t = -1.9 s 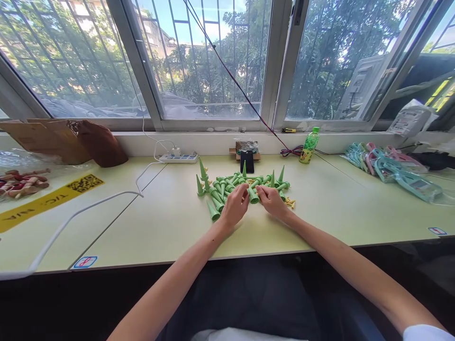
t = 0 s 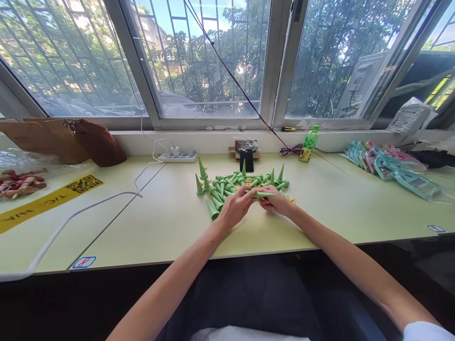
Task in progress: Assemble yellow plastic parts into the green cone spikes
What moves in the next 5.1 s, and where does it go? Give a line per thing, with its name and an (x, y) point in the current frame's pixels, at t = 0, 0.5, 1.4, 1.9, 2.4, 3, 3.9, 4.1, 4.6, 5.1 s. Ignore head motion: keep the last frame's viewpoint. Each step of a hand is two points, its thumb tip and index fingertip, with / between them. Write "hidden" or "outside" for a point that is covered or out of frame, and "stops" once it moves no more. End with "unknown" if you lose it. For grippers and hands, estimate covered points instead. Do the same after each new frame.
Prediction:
green plastic cone spike: (264, 194) (254, 189) (251, 184) (249, 194) (250, 193) (249, 189) (251, 186) (253, 187) (253, 189) (248, 182)
left hand: (254, 198)/(260, 191) (253, 193)/(254, 193) (255, 192)/(250, 199) (253, 191)/(249, 197) (254, 191)/(250, 196) (255, 192)/(249, 197) (254, 191)/(254, 198) (254, 192)/(255, 201) (254, 193)/(255, 203) (252, 189)/(251, 195)
right hand: (254, 191)/(260, 197) (255, 188)/(264, 196) (253, 188)/(261, 197) (253, 192)/(261, 200) (254, 192)/(263, 199) (253, 191)/(262, 201) (251, 196)/(261, 202) (248, 200)/(260, 203) (250, 200)/(260, 204) (250, 194)/(254, 197)

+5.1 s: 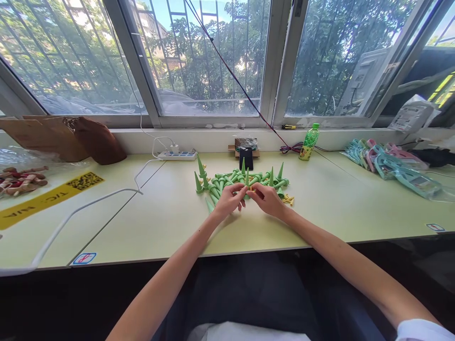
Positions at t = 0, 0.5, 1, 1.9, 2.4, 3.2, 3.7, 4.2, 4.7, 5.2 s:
green plastic cone spike: (247, 180) (234, 173) (230, 178) hidden hidden hidden hidden hidden hidden hidden
left hand: (251, 187)/(250, 193) (238, 181)/(236, 180) (234, 181)/(230, 178) (242, 189)/(245, 187) (244, 196)/(248, 196) (249, 193)/(250, 194) stops
right hand: (249, 193)/(253, 196) (247, 198)/(241, 195) (245, 203)/(236, 200) (250, 200)/(250, 205) (254, 189)/(247, 191) (251, 188)/(249, 190) (251, 187)/(251, 191) (252, 188)/(250, 189) (252, 187)/(252, 190) (254, 185)/(254, 187)

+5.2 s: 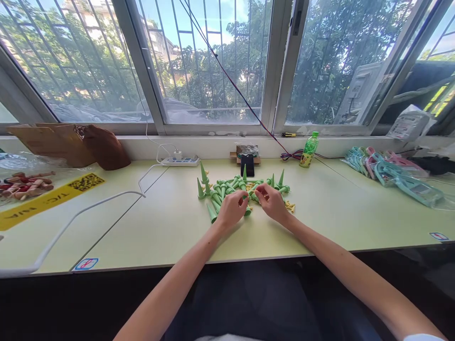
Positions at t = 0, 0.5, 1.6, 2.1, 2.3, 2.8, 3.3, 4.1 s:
green plastic cone spike: (247, 211) (249, 210) (252, 211) (247, 201) (247, 201) stops
left hand: (247, 199)/(250, 199) (250, 202)/(250, 208) (252, 203)/(253, 205) (252, 209)/(253, 197) (249, 207)/(252, 196) (245, 201)/(248, 190) (248, 201)/(250, 190) (248, 201)/(252, 189)

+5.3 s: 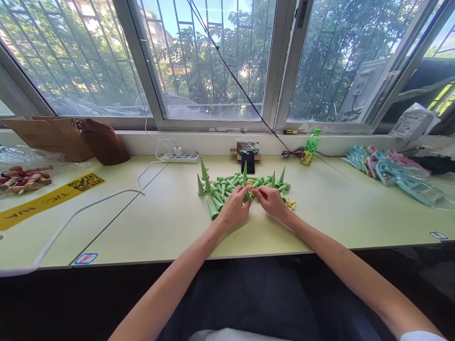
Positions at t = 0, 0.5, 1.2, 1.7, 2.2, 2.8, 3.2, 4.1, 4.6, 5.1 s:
right hand: (253, 190)/(259, 200) (252, 193)/(251, 193) (252, 193)/(255, 199) (252, 193)/(256, 202) (251, 194)/(254, 201) (251, 195)/(259, 203) (251, 196)/(252, 194) (252, 196)/(254, 200) (251, 195)/(256, 202) (252, 196)/(258, 202)

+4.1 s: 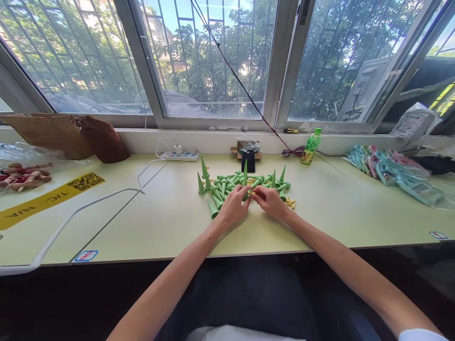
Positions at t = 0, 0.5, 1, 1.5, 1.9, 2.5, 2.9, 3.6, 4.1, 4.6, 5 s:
green plastic cone spike: (246, 195) (247, 195) (247, 195) (247, 195) (247, 196) (248, 195) (247, 194) (244, 190) (214, 175) (205, 187) (206, 189)
left hand: (249, 198)/(254, 189) (250, 198)/(255, 190) (251, 198)/(255, 190) (252, 197)/(255, 190) (253, 198)/(255, 190) (253, 198)/(255, 188) (253, 194)/(257, 186) (246, 192)/(251, 185) (223, 182)/(224, 173) (209, 189)/(213, 185) (209, 189)/(213, 187)
right hand: (252, 195)/(254, 199) (251, 194)/(256, 201) (252, 195)/(258, 201) (251, 195)/(252, 195) (252, 195)/(257, 201) (253, 192)/(257, 200) (254, 190)/(260, 200) (251, 196)/(256, 206) (247, 201)/(255, 210) stops

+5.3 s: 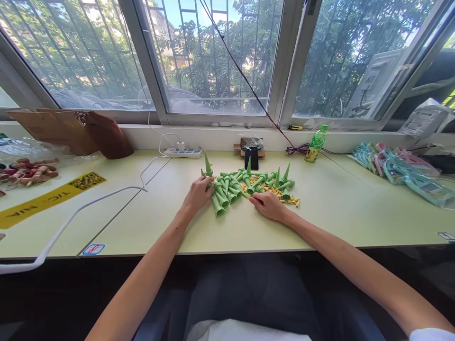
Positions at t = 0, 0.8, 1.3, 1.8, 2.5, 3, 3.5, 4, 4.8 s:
green plastic cone spike: (218, 206) (218, 206) (218, 206) (218, 208) (224, 195) (250, 200) (251, 193) (243, 185) (246, 188)
left hand: (213, 185)/(216, 183) (211, 187)/(216, 184) (217, 185)/(217, 187) (224, 189)/(213, 204) (226, 181)/(221, 190) (253, 191)/(251, 198) (254, 196)/(255, 180) (246, 180)/(242, 187) (246, 179)/(241, 185)
right hand: (250, 198)/(258, 207) (251, 198)/(259, 207) (251, 199)/(259, 207) (251, 198)/(259, 207) (248, 202)/(255, 209) (270, 165)/(272, 176) (259, 181)/(259, 186) (266, 180)/(268, 184) (265, 187)/(266, 189)

